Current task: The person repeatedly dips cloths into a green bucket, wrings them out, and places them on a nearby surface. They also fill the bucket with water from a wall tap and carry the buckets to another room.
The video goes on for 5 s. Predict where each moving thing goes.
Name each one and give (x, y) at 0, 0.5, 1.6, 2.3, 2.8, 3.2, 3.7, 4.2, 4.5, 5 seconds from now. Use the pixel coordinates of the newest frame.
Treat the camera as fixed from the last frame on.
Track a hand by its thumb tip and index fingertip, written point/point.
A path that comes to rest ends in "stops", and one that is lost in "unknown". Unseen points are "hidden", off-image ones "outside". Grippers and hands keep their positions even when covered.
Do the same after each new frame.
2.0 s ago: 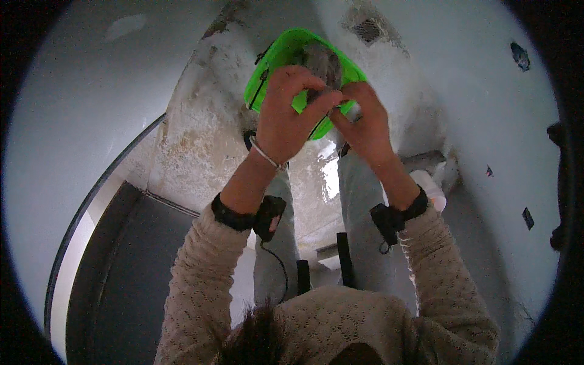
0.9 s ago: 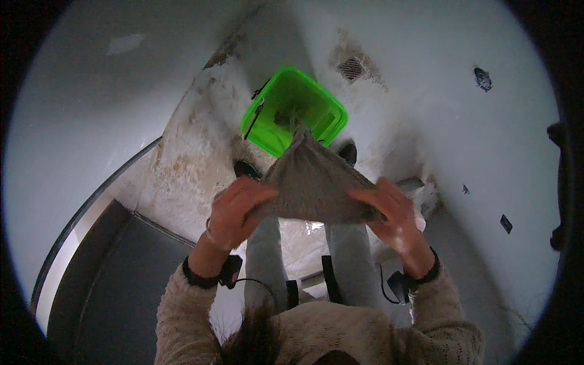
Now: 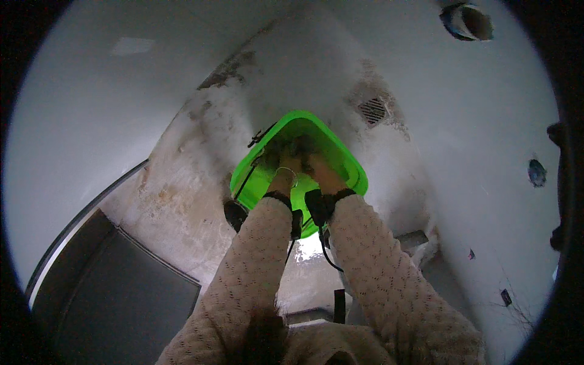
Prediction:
grey-brown cloth: (297, 153) (305, 160) (293, 204) (312, 154) (354, 274) (337, 181) (288, 155) (296, 221) (274, 247) (286, 240)
left hand: (299, 158)/(301, 145) (292, 162)/(291, 151) (275, 255)/(269, 242) (269, 233)/(268, 225) (352, 221)/(327, 190) (318, 184)/(311, 175) (303, 156)/(291, 145) (301, 279)/(299, 251) (230, 284)/(235, 249) (249, 199)/(280, 183)
right hand: (304, 157)/(305, 149) (316, 168)/(322, 154) (321, 221)/(317, 189) (309, 152)/(313, 143) (382, 362)/(376, 321) (363, 212)/(356, 188) (340, 210)/(333, 201) (315, 179)/(295, 178) (309, 214)/(287, 210) (317, 242)/(285, 227)

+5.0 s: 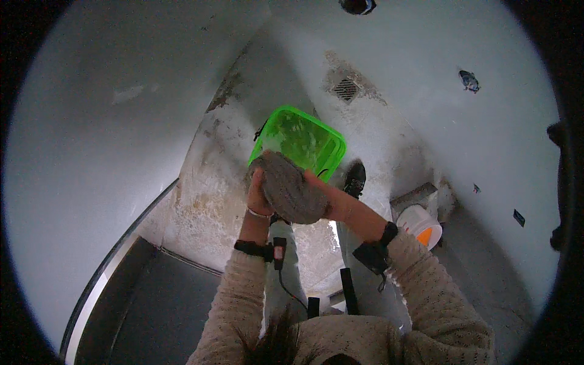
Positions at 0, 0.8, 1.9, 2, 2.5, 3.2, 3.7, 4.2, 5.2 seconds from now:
green square plastic bucket: (299, 146) (299, 146) (299, 146) (299, 146) (299, 146) (299, 146) (299, 146) (299, 146) (283, 146)
grey-brown cloth: (288, 189) (291, 175) (301, 182) (298, 175) (295, 191) (310, 207) (299, 198) (263, 243) (212, 303)
left hand: (258, 167)/(277, 155) (286, 159)/(283, 152) (308, 161)/(310, 171) (304, 152)/(306, 163) (295, 160)/(302, 172) (328, 185)/(320, 201) (323, 175)/(312, 183) (312, 163)/(308, 163) (187, 291)/(192, 296)
right hand: (304, 180)/(286, 181) (290, 191)/(290, 168) (301, 227)/(292, 222) (302, 216)/(292, 208) (303, 235)/(299, 223) (297, 256)/(297, 250) (293, 225)/(292, 221) (294, 208)/(284, 205) (311, 161)/(316, 151)

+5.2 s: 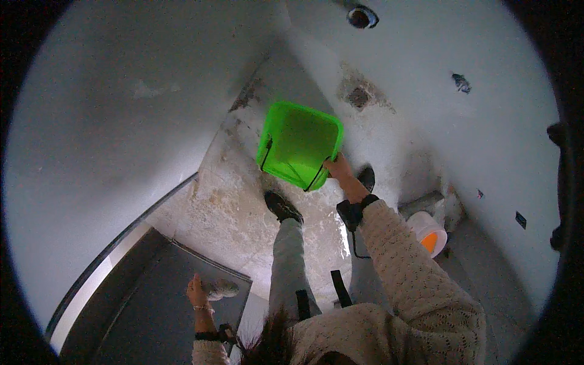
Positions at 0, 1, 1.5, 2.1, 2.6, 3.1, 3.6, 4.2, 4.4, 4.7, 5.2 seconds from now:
green square plastic bucket: (299, 146) (422, 262) (414, 303) (415, 291) (414, 288) (416, 288) (421, 291) (410, 288) (408, 290) (406, 292) (409, 296)
grey-brown cloth: (218, 290) (197, 272) (228, 281) (281, 311) (285, 314) (315, 317) hidden hidden hidden hidden hidden
left hand: (196, 276)/(200, 281) (186, 257)/(182, 252) (221, 263)/(217, 265) (288, 297)/(273, 301) (292, 301)/(279, 300) (327, 300)/(315, 302) (405, 292)/(415, 281) (397, 295)/(397, 285) (399, 296)/(398, 285) (399, 297)/(397, 285) (402, 300)/(400, 289)
right hand: (324, 161)/(328, 153) (408, 291)/(409, 283) (411, 312)/(406, 310) (413, 298)/(408, 297) (415, 296)/(409, 296) (410, 299)/(405, 297) (415, 303)/(409, 300) (416, 294)/(414, 293) stops

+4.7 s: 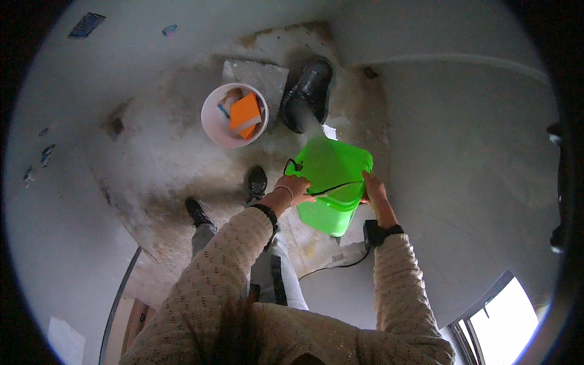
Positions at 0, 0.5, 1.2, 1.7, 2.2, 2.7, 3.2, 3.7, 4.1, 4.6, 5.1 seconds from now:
green square plastic bucket: (330, 184) (336, 186) (337, 187) (346, 200) (357, 198) (339, 173) (144, 159) (95, 200) (73, 176) (78, 177) (78, 161)
grey-brown cloth: hidden hidden hidden (294, 218) (297, 215) (276, 223) (166, 246) (118, 235) (95, 196) (95, 199) (95, 193)
left hand: (314, 201)/(303, 188) (316, 203)/(306, 191) (319, 200)/(308, 189) (323, 203)/(312, 193) (323, 196)/(314, 189) (297, 200)/(292, 176) (146, 211)/(165, 201) (101, 218)/(108, 215) (79, 191)/(87, 190) (79, 187)/(86, 189) (81, 181)/(86, 179)
right hand: (363, 171)/(367, 171) (369, 171)/(368, 175) (372, 164)/(371, 170) (375, 159)/(377, 174) (367, 133)/(379, 153) (387, 156)/(399, 150) (171, 186)/(177, 148) (61, 187)/(57, 169) (40, 170)/(47, 161) (45, 147)/(45, 145) (44, 151)/(43, 150)

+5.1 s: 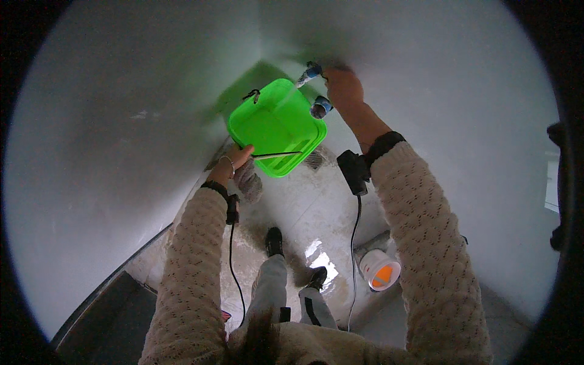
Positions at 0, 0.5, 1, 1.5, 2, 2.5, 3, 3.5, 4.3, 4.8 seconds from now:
green square plastic bucket: (277, 127) (280, 136) (282, 133) (272, 126) (276, 134) (283, 141) (281, 140) (270, 131) (263, 126) (280, 148)
grey-brown cloth: (247, 181) (236, 184) (224, 215) (224, 274) (259, 162) (289, 134) (290, 134) (294, 135) (305, 132) (272, 121)
left hand: (253, 146)/(246, 144) (251, 150)/(249, 151) (229, 183)/(217, 176) (219, 240)/(217, 237) (285, 107)/(269, 94) (327, 90)/(295, 71) (331, 87)/(294, 65) (325, 88)/(296, 64) (330, 85)/(302, 66) (300, 88)/(294, 71)
right hand: (327, 82)/(326, 76) (327, 149)/(338, 150) (278, 167)/(280, 163) (275, 167)/(273, 160) (297, 148)/(291, 149) (292, 144)/(287, 147) (287, 138)/(284, 145) (292, 135)/(287, 140) (294, 135)/(287, 139) (300, 163)/(299, 164)

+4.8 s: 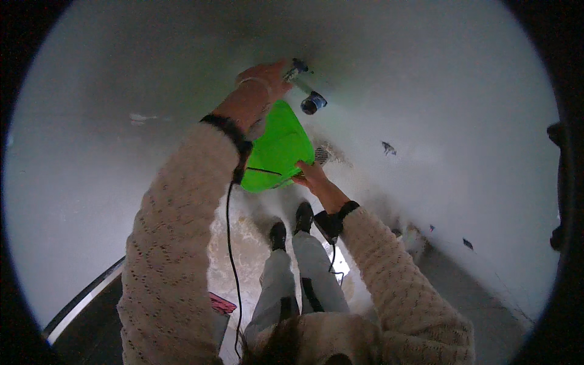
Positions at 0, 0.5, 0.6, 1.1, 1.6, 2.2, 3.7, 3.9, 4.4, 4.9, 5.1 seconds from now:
green square plastic bucket: (276, 148) (305, 197) (310, 204) (330, 287) (372, 320) (397, 322) (392, 322) (395, 324) (382, 338) (319, 345) (311, 349)
grey-brown cloth: (257, 126) (187, 276) (184, 282) (252, 282) (317, 328) (347, 332) (305, 341) (309, 341) (296, 346) outside outside
left hand: (285, 89)/(279, 70) (197, 245)/(188, 229) (196, 257)/(188, 241) (285, 269)/(283, 260) (344, 319)/(338, 316) (365, 322)/(360, 323) (314, 318)/(315, 314) (318, 320)/(319, 316) (283, 332)/(298, 337) outside/(277, 362) outside
right hand: (297, 164)/(297, 163) (331, 240)/(328, 232) (335, 244)/(328, 240) (365, 308)/(357, 302) (364, 345)/(363, 342) (387, 344)/(402, 342) (394, 316)/(394, 307) (394, 318)/(396, 311) (376, 355)/(375, 348) (344, 361)/(342, 361) (343, 362)/(339, 361)

